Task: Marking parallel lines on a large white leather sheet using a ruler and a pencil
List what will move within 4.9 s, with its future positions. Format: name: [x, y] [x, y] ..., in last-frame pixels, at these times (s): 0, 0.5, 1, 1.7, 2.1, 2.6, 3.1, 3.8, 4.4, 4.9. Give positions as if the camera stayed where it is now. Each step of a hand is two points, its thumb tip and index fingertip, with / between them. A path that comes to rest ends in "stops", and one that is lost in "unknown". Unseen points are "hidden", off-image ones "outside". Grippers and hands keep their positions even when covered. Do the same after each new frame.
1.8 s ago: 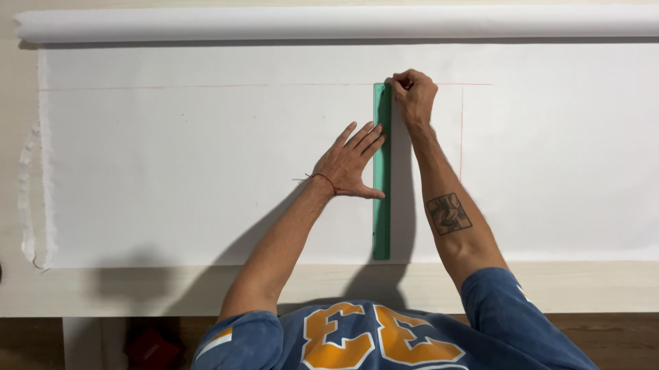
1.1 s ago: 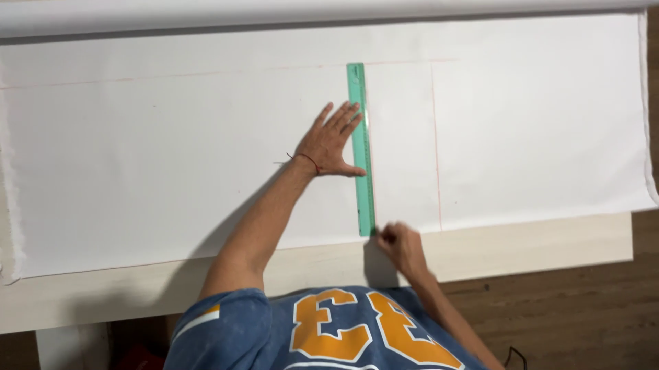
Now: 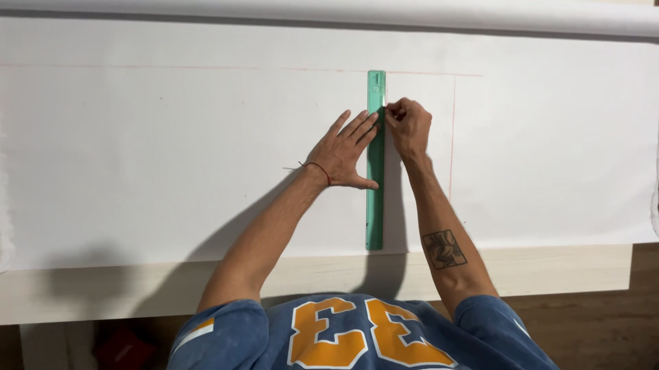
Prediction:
green plastic ruler: [376, 160] [375, 158] [374, 159] [339, 185] [291, 176] [300, 162] [301, 159] stops
small red marking chalk: [387, 108] [387, 69] [387, 174] [434, 238] [455, 244] [421, 249] [414, 245] [404, 236] [398, 229] [354, 140]
left hand: [381, 189]/[377, 128] [378, 187]/[377, 127] [377, 186]/[379, 125] [343, 214]/[341, 151] [296, 204]/[292, 140] [306, 195]/[304, 126] stops
right hand: [386, 110]/[389, 108] [391, 71]/[388, 70] [384, 180]/[388, 174] [434, 240]/[438, 235] [452, 246]/[459, 240] [420, 252]/[426, 247] [413, 248]/[418, 242] [404, 241]/[409, 235] [397, 231]/[402, 227] [350, 138]/[360, 137]

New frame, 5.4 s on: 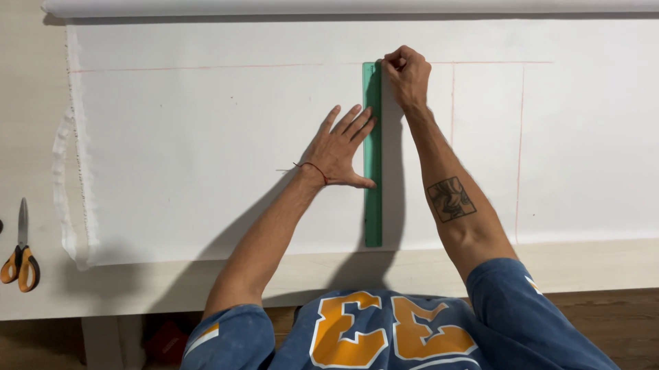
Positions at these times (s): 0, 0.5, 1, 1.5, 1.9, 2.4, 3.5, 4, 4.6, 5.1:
green plastic ruler: [373, 154] [371, 155] [372, 154] [325, 151] [293, 157] [297, 153] stops
small red marking chalk: [383, 62] [383, 78] [387, 261] [427, 259] [410, 254] [371, 257] [355, 199] [312, 62] [317, 78] [329, 261]
left hand: [376, 187]/[375, 119] [375, 189]/[370, 122] [376, 190]/[375, 120] [330, 183]/[327, 115] [299, 192]/[295, 121] [303, 189]/[300, 118] [303, 189]/[300, 119] [304, 189]/[300, 117] [299, 187]/[298, 120] [303, 184]/[300, 114]
right hand: [384, 60]/[384, 62] [384, 76]/[385, 81] [388, 270]/[388, 261] [428, 263]/[428, 256] [410, 258]/[411, 246] [371, 262]/[372, 253] [349, 198]/[357, 192] [313, 62]/[312, 62] [312, 77]/[321, 82] [327, 271]/[329, 265]

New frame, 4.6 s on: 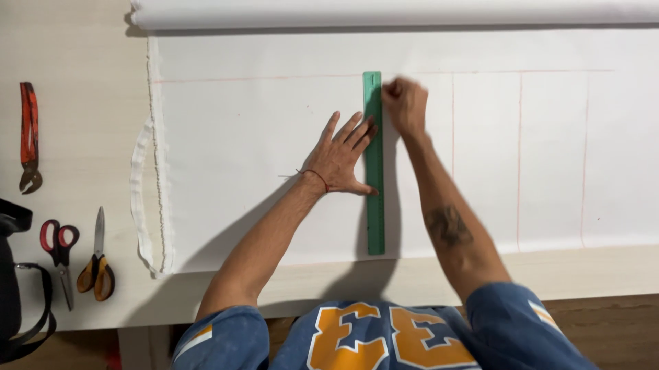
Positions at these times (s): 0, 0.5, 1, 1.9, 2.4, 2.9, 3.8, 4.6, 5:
green plastic ruler: [374, 162] [376, 159] [377, 165] [374, 164] [329, 205] [282, 178] [301, 172] stops
small red marking chalk: [384, 88] [397, 267] [396, 102] [405, 177] [431, 242] [403, 264] [383, 249] [374, 242] [373, 243]
left hand: [375, 195]/[375, 130] [382, 193]/[378, 124] [381, 196]/[376, 130] [374, 194]/[377, 130] [339, 236]/[322, 171] [285, 211]/[278, 143] [307, 206]/[303, 137] [307, 201]/[303, 134] [307, 199]/[303, 136]
right hand: [380, 88]/[387, 93] [395, 277]/[398, 271] [393, 102]/[399, 101] [403, 179]/[409, 180] [428, 246]/[431, 239] [400, 266]/[406, 260] [380, 250]/[387, 244] [371, 243]/[377, 237] [369, 244]/[376, 237]

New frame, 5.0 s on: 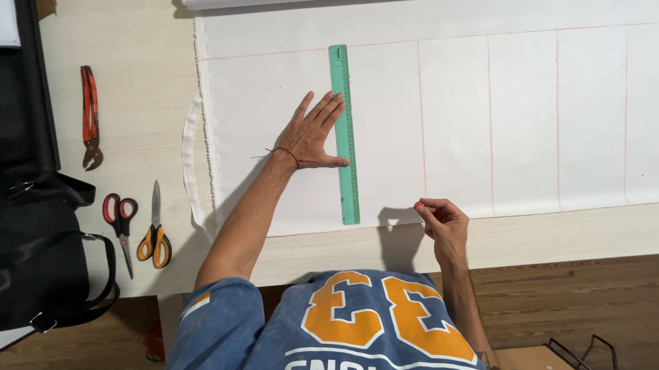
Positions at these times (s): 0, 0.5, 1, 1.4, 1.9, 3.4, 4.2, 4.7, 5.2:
green plastic ruler: [345, 135] [344, 134] [345, 133] [345, 134] [342, 134] [260, 144] [272, 137] stops
small red marking chalk: [418, 205] [418, 199] [376, 79] [352, 42] [353, 54] [382, 223] [343, 236] [339, 230] [303, 123]
left hand: [352, 165]/[345, 105] [352, 169]/[344, 104] [351, 168]/[345, 104] [351, 168]/[344, 102] [350, 169]/[343, 102] [268, 184]/[260, 115] [277, 176]/[273, 108] stops
right hand: [415, 206]/[420, 199] [416, 201]/[423, 190] [372, 76]/[378, 74] [354, 41]/[353, 41] [355, 53]/[356, 55] [381, 225]/[385, 219] [342, 238]/[347, 234] [338, 233]/[344, 227] [301, 123]/[309, 121]

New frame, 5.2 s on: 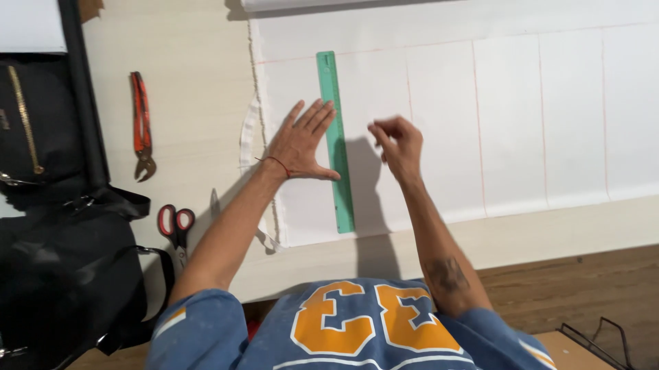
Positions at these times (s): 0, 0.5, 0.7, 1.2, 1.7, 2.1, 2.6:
green plastic ruler: [336, 142] [336, 142] [335, 142] [335, 143] [315, 151] [310, 152] [297, 141]
small red marking chalk: [371, 126] [337, 49] [338, 52] [365, 149] [392, 249] [375, 256] [383, 265]
left hand: [343, 181]/[336, 112] [341, 179]/[333, 111] [342, 179]/[334, 111] [341, 181]/[334, 113] [322, 188]/[313, 120] [333, 202]/[316, 171] [297, 182]/[282, 156]
right hand: [369, 126]/[376, 124] [339, 48]/[338, 52] [340, 52]/[339, 56] [359, 203]/[364, 202] [390, 253]/[396, 245] [375, 259]/[380, 251] [381, 268]/[385, 262]

